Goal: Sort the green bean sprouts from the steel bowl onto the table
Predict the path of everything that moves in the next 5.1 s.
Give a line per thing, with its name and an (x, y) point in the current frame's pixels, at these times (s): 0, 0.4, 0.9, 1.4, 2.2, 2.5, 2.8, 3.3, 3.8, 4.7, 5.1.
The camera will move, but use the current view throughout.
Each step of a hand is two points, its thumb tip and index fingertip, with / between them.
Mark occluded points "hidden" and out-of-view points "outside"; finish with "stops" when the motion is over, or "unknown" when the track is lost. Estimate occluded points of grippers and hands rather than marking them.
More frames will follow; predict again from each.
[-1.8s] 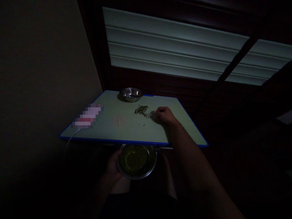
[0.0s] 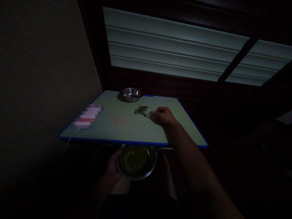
clear plastic scraper: (152, 114) (151, 114) (152, 114) (152, 114) (150, 116) (149, 117) (151, 114) (150, 115) (149, 115) (142, 119) (141, 120)
right hand: (156, 114)/(156, 116) (155, 114)/(156, 116) (155, 113)/(156, 115) (155, 114)/(156, 115) (154, 115)/(155, 117) (153, 115)/(154, 117) (154, 113)/(155, 116) (153, 114)/(154, 116) (151, 114)/(152, 116) (146, 117)/(148, 119) (146, 118)/(147, 119)

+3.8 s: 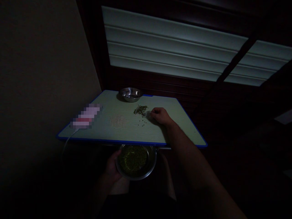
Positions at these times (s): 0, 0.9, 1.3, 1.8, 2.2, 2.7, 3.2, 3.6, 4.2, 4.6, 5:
clear plastic scraper: (148, 115) (141, 118) (141, 120) (137, 124) (134, 132) (133, 137) (143, 110) (150, 110) (149, 112) stops
right hand: (151, 114)/(151, 116) (145, 117)/(148, 118) (145, 118)/(147, 119) (142, 124)/(144, 124) (140, 132)/(143, 133) (139, 137)/(141, 138) (146, 113)/(150, 113) (155, 111)/(155, 112) stops

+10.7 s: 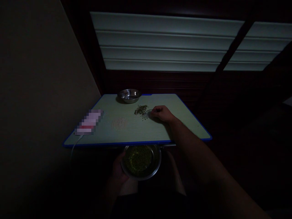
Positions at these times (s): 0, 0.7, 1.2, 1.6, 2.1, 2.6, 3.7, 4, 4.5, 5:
clear plastic scraper: (148, 114) (145, 116) (147, 113) (145, 113) (142, 115) (139, 122) (138, 136) (138, 135) (151, 109) (147, 111)
left hand: (127, 153)/(130, 150) (127, 153)/(130, 150) (128, 153)/(130, 150) (128, 153)/(130, 150) (128, 153)/(131, 150) (128, 153)/(131, 149) (133, 151)/(137, 149) (132, 151)/(136, 147) (131, 152)/(134, 150) (131, 152)/(135, 149)
right hand: (150, 114)/(152, 114) (149, 116)/(150, 116) (149, 115)/(150, 114) (147, 115)/(149, 115) (146, 115)/(147, 115) (144, 123)/(145, 122) (146, 139)/(146, 139) (146, 136)/(147, 135) (155, 109)/(155, 109) (151, 112)/(151, 113)

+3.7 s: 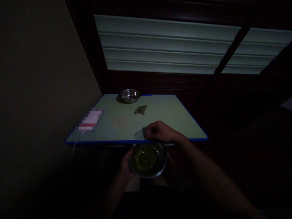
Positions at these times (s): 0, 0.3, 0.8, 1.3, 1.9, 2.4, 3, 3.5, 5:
clear plastic scraper: (140, 135) (140, 134) (152, 108) (148, 110) (151, 114) stops
right hand: (148, 138)/(148, 138) (148, 135)/(149, 134) (156, 109)/(156, 109) (152, 112)/(152, 112) (154, 113)/(155, 114) stops

